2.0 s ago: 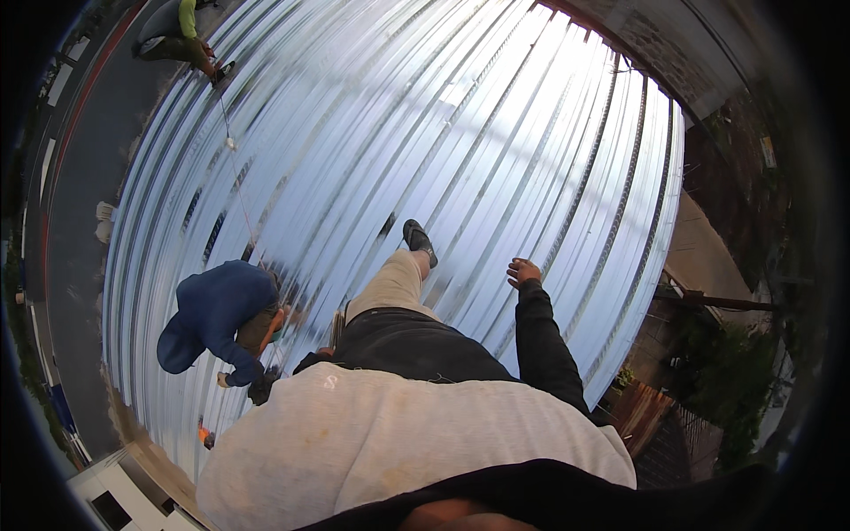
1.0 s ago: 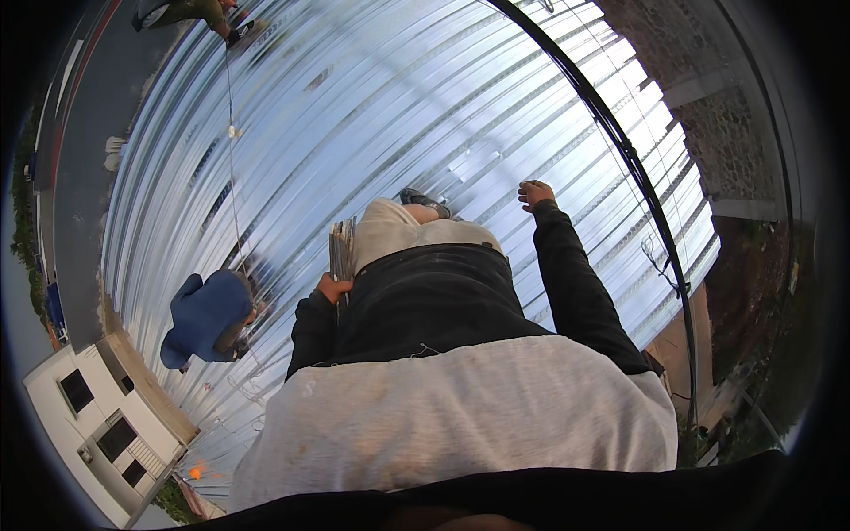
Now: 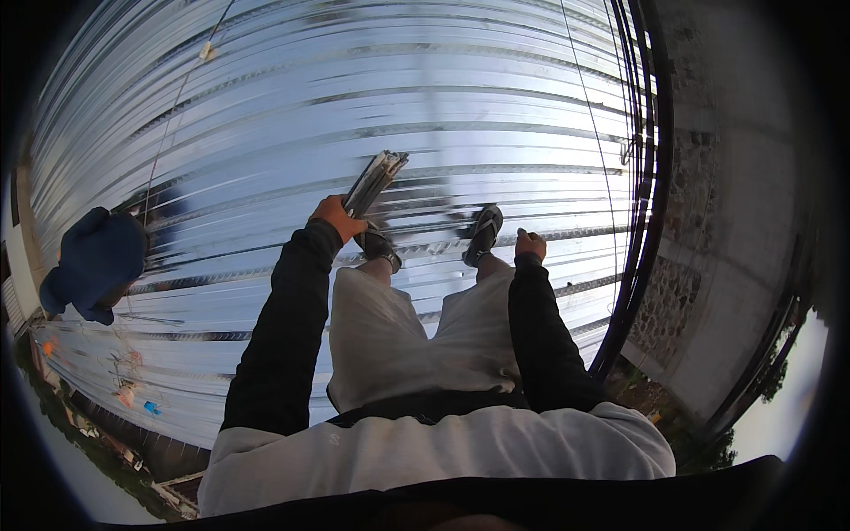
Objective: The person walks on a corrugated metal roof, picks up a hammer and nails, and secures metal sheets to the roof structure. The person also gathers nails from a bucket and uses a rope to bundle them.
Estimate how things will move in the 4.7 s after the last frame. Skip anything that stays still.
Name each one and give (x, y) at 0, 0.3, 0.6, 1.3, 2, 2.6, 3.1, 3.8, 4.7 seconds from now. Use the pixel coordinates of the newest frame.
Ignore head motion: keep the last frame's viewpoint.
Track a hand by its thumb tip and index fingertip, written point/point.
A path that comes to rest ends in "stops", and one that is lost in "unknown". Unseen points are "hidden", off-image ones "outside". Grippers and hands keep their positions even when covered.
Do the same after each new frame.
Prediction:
bundle of short metal rods: (369, 189) (432, 135) (456, 110) (519, 107) (518, 105) (515, 107) (517, 107) (473, 134) (378, 155)
folded hank of tie wire: (627, 146) (627, 146) (627, 146) (627, 146) (628, 151) (631, 143) (598, 153) (595, 149) (526, 154)
left hand: (362, 223)/(353, 214) (420, 150)/(413, 137) (447, 124)/(441, 111) (510, 118)/(506, 101) (508, 115)/(504, 96) (511, 116)/(506, 104) (512, 116)/(507, 105) (466, 141)/(467, 131) (383, 172)/(368, 166)
right hand: (520, 230)/(519, 239) (534, 155)/(539, 159) (562, 160)/(574, 164) (573, 161)/(580, 166) (613, 159)/(622, 163) (610, 154)/(622, 160) (573, 163)/(576, 166) (580, 158)/(582, 158) (509, 173)/(515, 173)

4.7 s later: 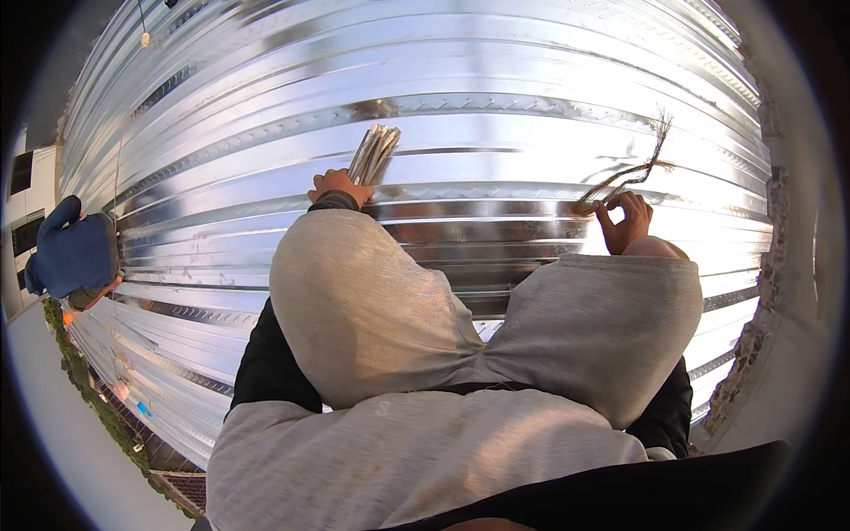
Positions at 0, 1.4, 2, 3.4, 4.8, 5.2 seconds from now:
bundle of short metal rods: (367, 165) (359, 194) (359, 194) (359, 194) (354, 174) (397, 173)
folded hank of tie wire: (635, 171) (627, 166) (584, 140) stops
single thin wire strand: hidden hidden (578, 115) outside (739, 54) (686, 102)
left hand: (367, 194)/(346, 183) (466, 46)/outside (542, 160)/(523, 133) outside/(618, 2) (358, 192)/(338, 165) (354, 195)/(345, 168)
right hand: (601, 207)/(611, 209) (559, 171)/(560, 165) (597, 98)/(595, 97) unknown

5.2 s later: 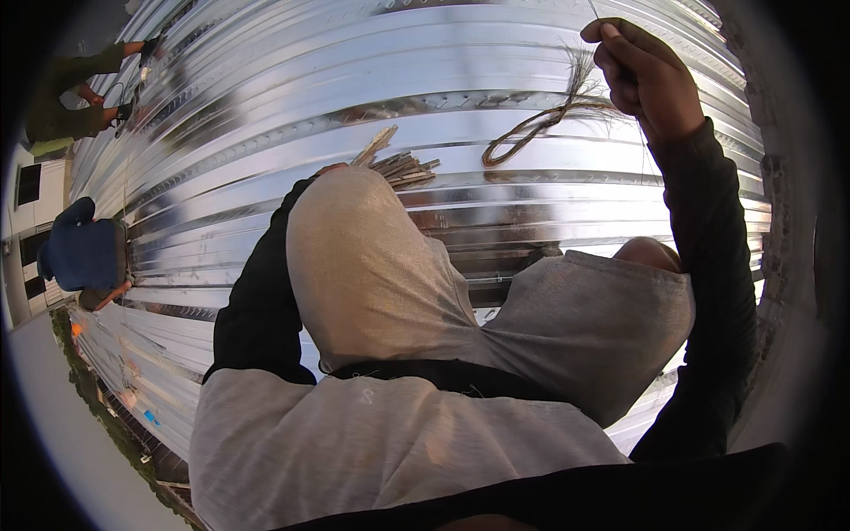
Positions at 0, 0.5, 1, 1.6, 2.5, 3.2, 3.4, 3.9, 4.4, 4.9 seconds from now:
bundle of short metal rods: (385, 169) (391, 172) (386, 163) (370, 102) (342, 126) (368, 138) (371, 138) (366, 140) (347, 135) (357, 163)
single thin wire strand: (611, 53) (513, 82) (536, 69) (599, 52) (548, 68) (402, 138) (418, 140) (407, 128) (361, 121) (367, 130)
single short metal rod: hidden hidden hidden hidden hidden (434, 198) (434, 194) (427, 127) (364, 124) hidden
left hand: (348, 192)/(340, 168) (353, 201)/(349, 181) (364, 207)/(364, 194) (397, 120)/(388, 112) (359, 112)/(339, 106) (361, 122)/(355, 116) (365, 128)/(356, 121) (362, 125)/(355, 122) (362, 124)/(353, 122) (334, 145)/(337, 149)
right hand: (608, 34)/(583, 40) (527, 87)/(514, 103) (547, 76)/(530, 85) (611, 65)/(590, 65) (564, 82)/(552, 90) (416, 143)/(415, 144) (458, 166)/(445, 155) (434, 151)/(442, 151) (383, 152)/(395, 143) (388, 168)/(396, 137)

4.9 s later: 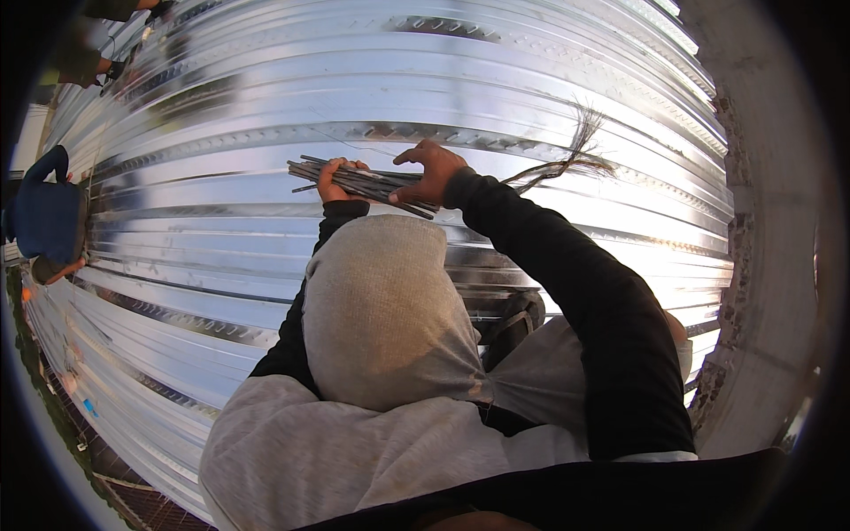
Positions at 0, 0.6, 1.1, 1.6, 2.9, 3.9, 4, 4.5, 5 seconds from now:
bundle of short metal rods: (367, 185) (378, 194) (367, 183) (376, 199) (367, 178) (378, 214) (377, 211) (378, 198) (386, 177)
single thin wire strand: (379, 151) (388, 158) (368, 160) (349, 162) (365, 198) (383, 185) (381, 183) (374, 177) (383, 172)
left hand: (336, 159)/(338, 163) (342, 167)/(341, 164) (340, 165)/(341, 162) (359, 174)/(355, 164) (323, 157)/(324, 160) (354, 196)/(355, 183) (353, 190)/(352, 179) (354, 166)/(357, 170) (358, 164)/(367, 170)
right hand: (395, 195)/(405, 164) (413, 161)/(416, 164) (378, 224)/(399, 182) (396, 218)/(402, 196) (367, 215)/(370, 214) (402, 192)/(405, 184) (399, 191)/(404, 182) (390, 172)/(402, 178) (392, 161)/(400, 161)

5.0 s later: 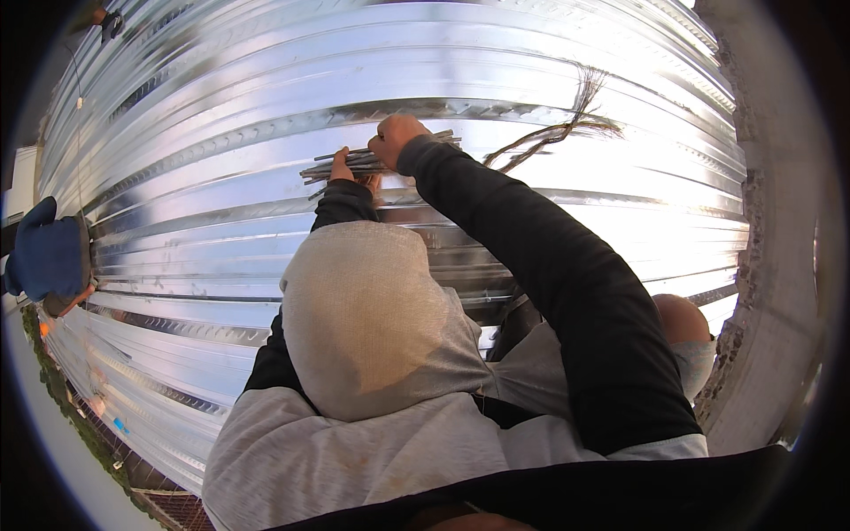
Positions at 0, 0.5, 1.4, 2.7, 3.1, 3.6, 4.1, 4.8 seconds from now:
bundle of short metal rods: (376, 159) (372, 176) (380, 171) (377, 181) (378, 182) (377, 178) (379, 174) (380, 170)
single thin wire strand: (369, 155) (373, 157) (384, 147) (373, 152) (380, 157) (370, 146) (382, 157) (392, 146)
left hand: (345, 150)/(356, 155) (379, 170)/(379, 151) (386, 157)/(382, 155) (382, 159)/(380, 154) (382, 162)/(380, 154) (385, 161)/(383, 154) stops
right hand: (377, 143)/(386, 142) (374, 150)/(391, 148) (388, 145)/(390, 130) (380, 141)/(386, 127) (387, 149)/(389, 148) (389, 152)/(397, 146) (399, 147)/(392, 142) (435, 160)/(435, 151)

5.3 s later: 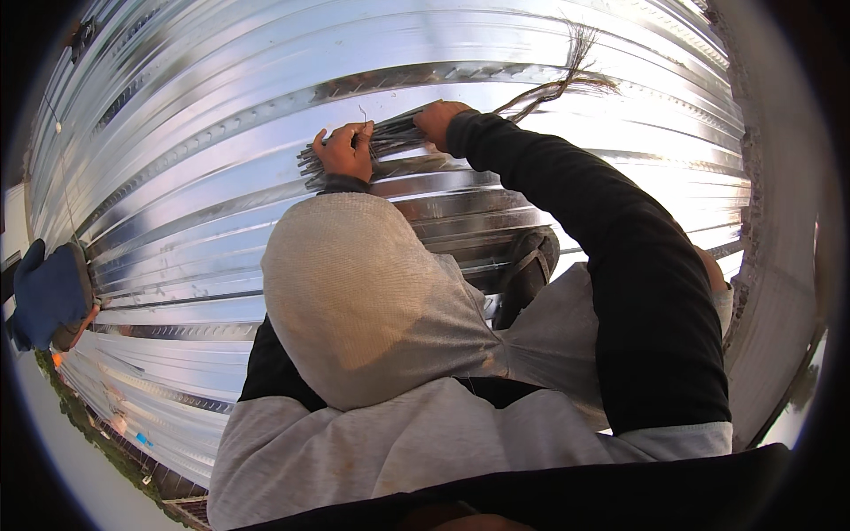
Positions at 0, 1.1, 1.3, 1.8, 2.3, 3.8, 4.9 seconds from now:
single short metal rod: hidden (456, 115) (454, 120) (380, 140) (366, 129) (326, 118) (365, 111)
left hand: (370, 127)/(366, 131) (363, 138)/(362, 128) (361, 142)/(359, 128) (358, 141)/(337, 123) (365, 150)/(358, 129) (346, 124)/(354, 120) (372, 116)/(357, 101)
right hand: (433, 135)/(430, 126) (482, 113)/(491, 111) (476, 122)/(485, 120) (427, 161)/(428, 164) (351, 196)/(359, 187) (397, 142)/(398, 133) (406, 105)/(369, 101)

